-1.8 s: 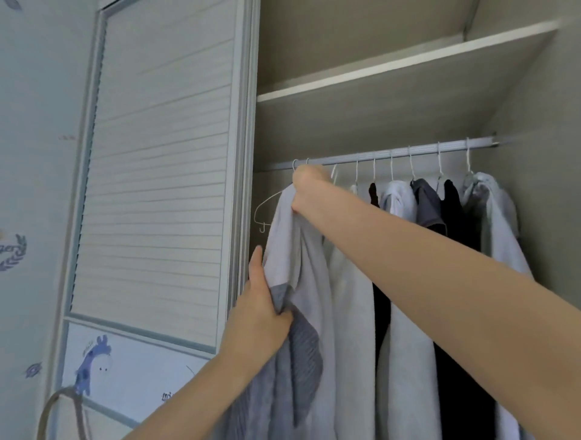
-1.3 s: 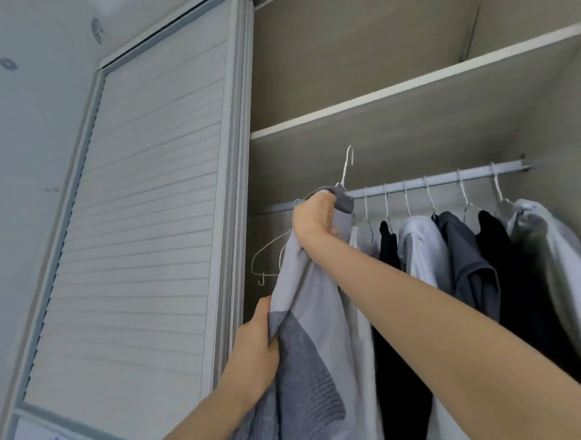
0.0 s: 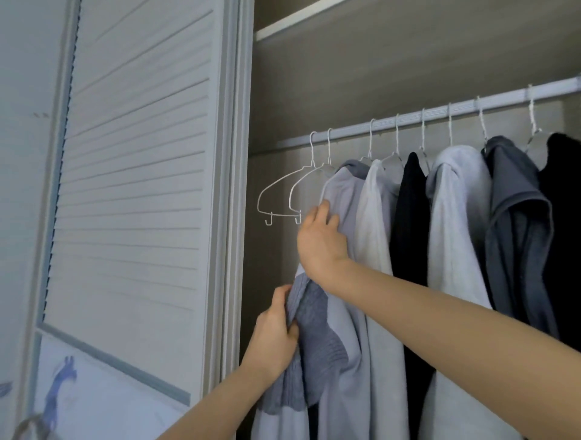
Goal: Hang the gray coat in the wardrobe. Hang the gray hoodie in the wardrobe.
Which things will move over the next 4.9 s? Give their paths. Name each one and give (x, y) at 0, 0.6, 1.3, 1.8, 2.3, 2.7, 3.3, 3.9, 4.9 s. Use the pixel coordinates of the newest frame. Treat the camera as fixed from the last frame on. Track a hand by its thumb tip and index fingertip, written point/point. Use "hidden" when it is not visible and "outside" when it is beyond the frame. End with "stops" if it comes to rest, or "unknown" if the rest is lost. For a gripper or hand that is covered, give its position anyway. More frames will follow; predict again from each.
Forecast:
two-tone gray coat on a hanger: (334, 318) (333, 365) (331, 438) stops
left hand: (291, 320)/(299, 289) outside unknown
right hand: (312, 238)/(322, 205) outside/(310, 388) unknown

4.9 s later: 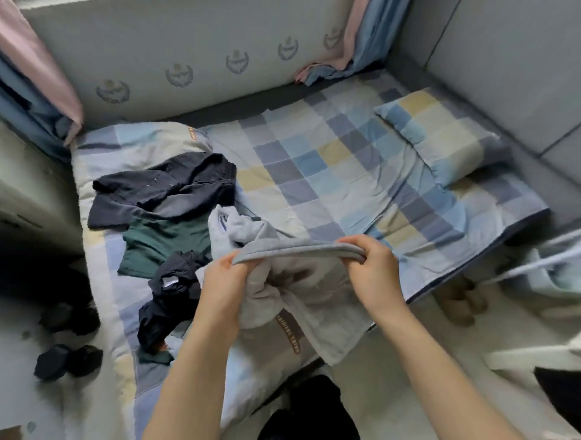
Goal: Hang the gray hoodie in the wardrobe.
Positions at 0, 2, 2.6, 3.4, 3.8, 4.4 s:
gray zip hoodie with striped sleeves: (290, 286) outside hidden hidden hidden hidden

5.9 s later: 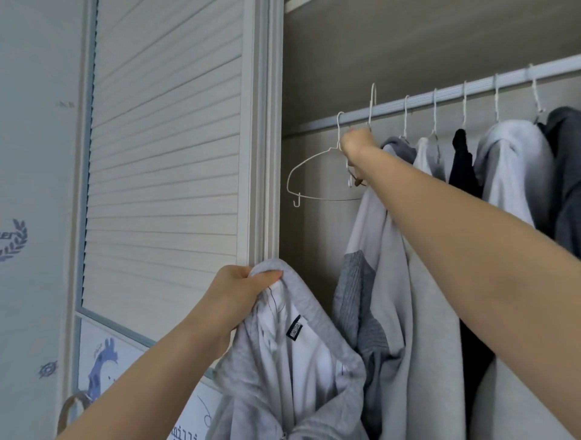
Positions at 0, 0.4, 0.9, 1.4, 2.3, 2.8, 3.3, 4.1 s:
gray zip hoodie with striped sleeves: (290, 381) (324, 435) outside outside hidden hidden hidden hidden
white wire hanger: (363, 159) (358, 173) hidden hidden hidden hidden hidden hidden
left hand: (278, 269)/(280, 286) (308, 313)/(304, 330) (345, 394)/outside outside outside unknown
right hand: (349, 134)/(339, 141) (345, 178)/(347, 194) outside unknown

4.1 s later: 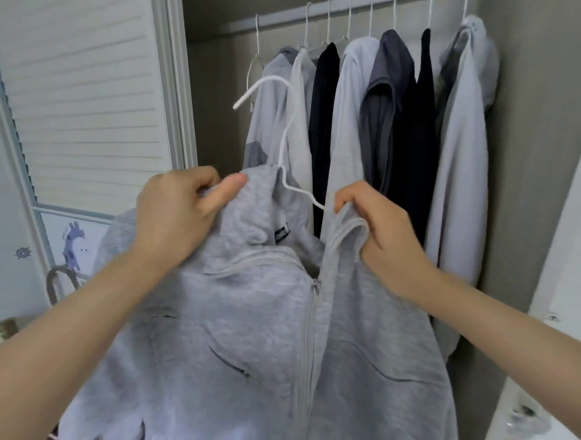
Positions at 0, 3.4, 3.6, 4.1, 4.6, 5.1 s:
two-tone gray coat on a hanger: (268, 122) (268, 122) (268, 122) (255, 153) (269, 170) (269, 170)
gray zip hoodie with striped sleeves: (272, 336) (251, 154) (248, 168) (242, 174) (241, 191) (230, 208)
white wire hanger: (289, 181) (269, 35) (260, 46) (264, 42) stops
left hand: (239, 171)/(204, 203) (233, 156)/(240, 151) (231, 170)/(237, 174) (230, 167)/(233, 148) (233, 206)/(231, 202) (183, 318)/(186, 307)
right hand: (349, 214)/(337, 214) (242, 65)/(251, 64) (238, 84)/(261, 80) (285, 159)/(293, 151) (253, 193)/(258, 192) (236, 296)/(232, 287)

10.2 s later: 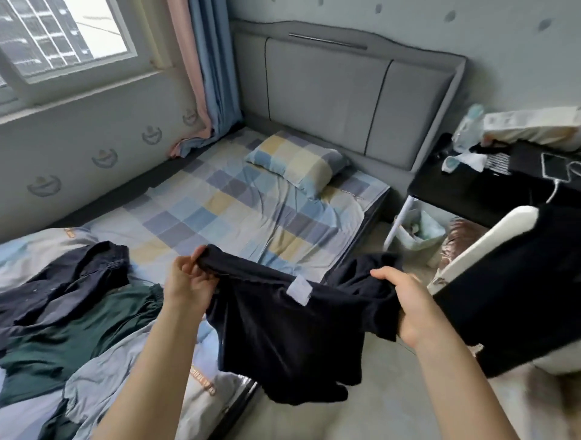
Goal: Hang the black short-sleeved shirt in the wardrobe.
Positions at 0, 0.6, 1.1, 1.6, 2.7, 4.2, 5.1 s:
black short-sleeved shirt: (295, 327) (424, 275) (442, 262) (546, 263) outside outside outside
left hand: (201, 258)/(209, 249) (414, 190)/(424, 186) (404, 173)/(413, 168) (534, 241)/(548, 230) outside outside unknown
right hand: (366, 273)/(364, 269) (441, 323)/(466, 309) (495, 298)/(507, 315) outside/(570, 232) outside outside unknown

